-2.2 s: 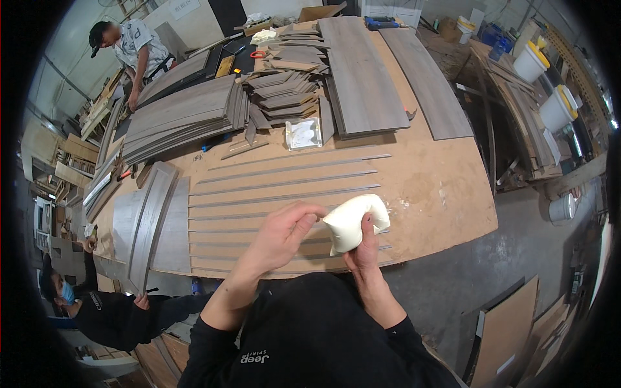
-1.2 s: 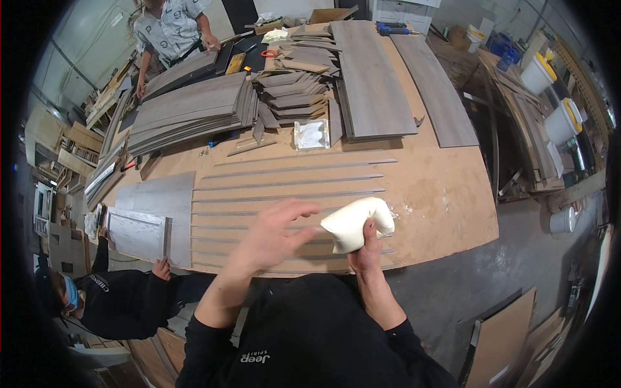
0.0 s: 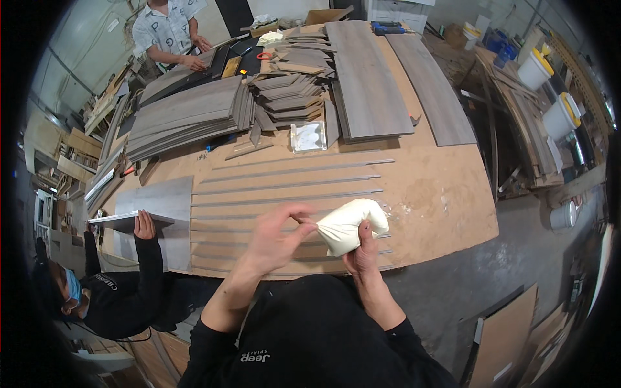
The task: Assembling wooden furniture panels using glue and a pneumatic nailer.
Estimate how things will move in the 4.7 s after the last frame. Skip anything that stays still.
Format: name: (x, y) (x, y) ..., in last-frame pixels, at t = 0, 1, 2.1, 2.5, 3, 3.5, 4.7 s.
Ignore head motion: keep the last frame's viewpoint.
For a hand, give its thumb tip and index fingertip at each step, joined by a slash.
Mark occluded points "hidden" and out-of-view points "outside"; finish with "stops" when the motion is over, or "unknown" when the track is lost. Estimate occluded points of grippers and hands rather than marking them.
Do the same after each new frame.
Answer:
cream-colored glue bag: (350, 221) (358, 220) (335, 196) (254, 156) (230, 156) (249, 153) (345, 160)
left hand: (310, 227)/(310, 208) (317, 227)/(320, 211) (214, 233)/(204, 222) (217, 240)/(205, 229) (218, 240)/(206, 228) (217, 242)/(206, 228) (212, 241)/(204, 228)
right hand: (367, 221)/(355, 205) (378, 218)/(359, 203) (349, 177)/(328, 179) (250, 147)/(258, 140) (224, 151)/(229, 147) (244, 149)/(250, 143) (344, 152)/(354, 150)

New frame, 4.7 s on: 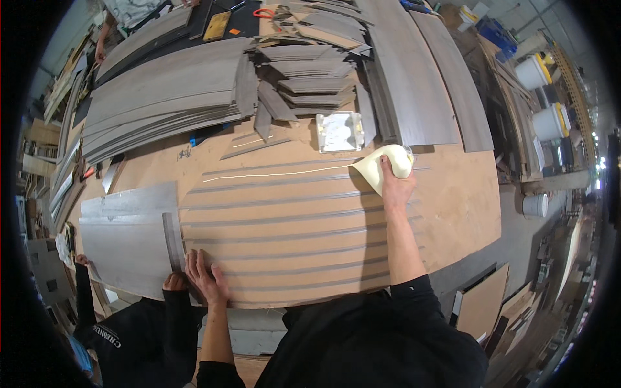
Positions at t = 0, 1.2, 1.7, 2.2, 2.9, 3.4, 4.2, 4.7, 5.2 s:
cream-colored glue bag: (381, 164) (446, 180) (290, 162) (198, 174) (257, 171) (320, 172) (405, 178) (435, 181) (440, 194)
right hand: (383, 156)/(391, 153) (464, 172)/(453, 166) (296, 141)/(292, 142) (189, 172)/(196, 163) (249, 167)/(256, 157) (313, 168)/(321, 160) (407, 170)/(413, 165) (439, 171)/(443, 169) (465, 186)/(444, 168)

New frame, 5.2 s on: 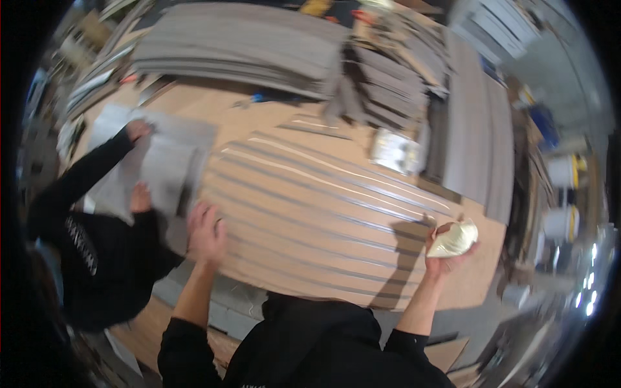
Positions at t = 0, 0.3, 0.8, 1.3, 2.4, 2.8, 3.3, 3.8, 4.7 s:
cream-colored glue bag: (453, 240) (370, 184) (238, 147) (296, 164) (425, 230) (445, 239) (444, 241) (438, 236) (419, 217)
right hand: (476, 240)/(465, 218) (386, 174)/(366, 163) (230, 142)/(240, 133) (292, 158)/(299, 152) (427, 224)/(432, 221) (451, 233)/(456, 231) (454, 234)/(457, 231) (444, 230)/(448, 227) (449, 211)/(423, 187)

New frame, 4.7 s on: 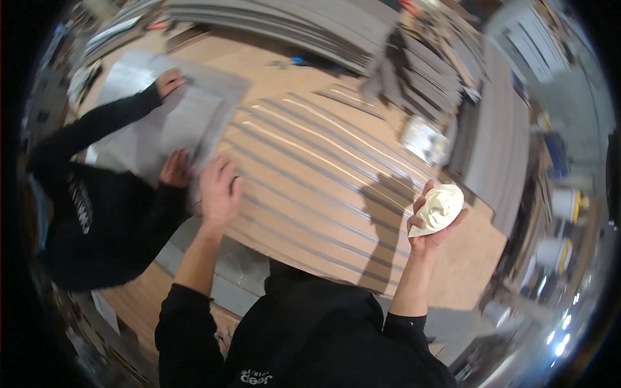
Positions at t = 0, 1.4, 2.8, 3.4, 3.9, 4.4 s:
cream-colored glue bag: (439, 210) (354, 172) (450, 249) (444, 237) (274, 143) (265, 144)
right hand: (466, 209)/(448, 181) (352, 166)/(358, 159) (454, 242)/(457, 242) (475, 238)/(457, 207) (270, 135)/(279, 127) (259, 138)/(268, 130)

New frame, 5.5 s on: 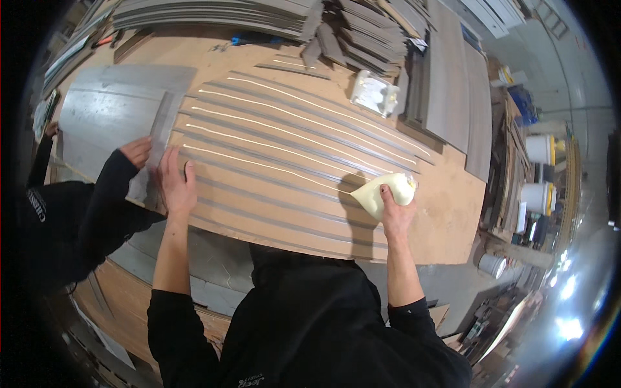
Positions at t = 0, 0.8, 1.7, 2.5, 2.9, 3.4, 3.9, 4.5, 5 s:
cream-colored glue bag: (384, 191) (427, 217) (383, 187) (201, 137) (220, 141) (290, 163) (357, 190) (414, 218) (429, 224)
left hand: (191, 164)/(178, 146) (184, 160)/(174, 144) (176, 186)/(156, 169) (167, 205)/(170, 208) (167, 204)/(170, 207) (165, 204)/(168, 206) (157, 203)/(161, 204) (152, 200)/(159, 197) (155, 199)/(160, 195)
right hand: (383, 186)/(388, 181) (433, 209)/(437, 207) (420, 170)/(381, 148) (193, 134)/(200, 128) (213, 136)/(219, 128) (283, 158)/(290, 151) (352, 185)/(359, 178) (412, 213)/(418, 207) (428, 218)/(435, 214)

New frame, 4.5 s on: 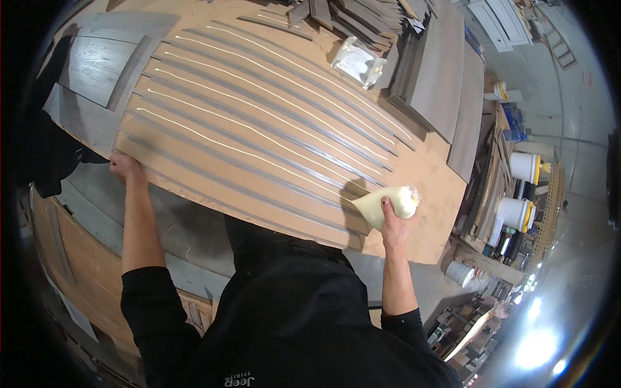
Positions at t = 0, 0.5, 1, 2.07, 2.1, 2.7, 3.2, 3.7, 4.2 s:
cream-colored glue bag: (385, 204) (401, 214) (385, 174) (181, 109) (185, 111) (288, 162) (361, 206) (390, 226) (407, 221)
left hand: (112, 151)/(121, 150) (115, 149)/(122, 148) (149, 135)/(150, 138) (120, 150)/(126, 157) (120, 150)/(126, 158) (118, 146)/(123, 154) (117, 142)/(125, 144) (112, 147)/(123, 142) (119, 143)/(129, 138)
right hand: (383, 197)/(391, 192) (401, 207)/(409, 204) (430, 162)/(385, 131) (172, 103)/(179, 95) (177, 105)/(185, 97) (283, 155)/(291, 147) (359, 200)/(365, 194) (388, 221)/(395, 216) (420, 213)/(417, 205)

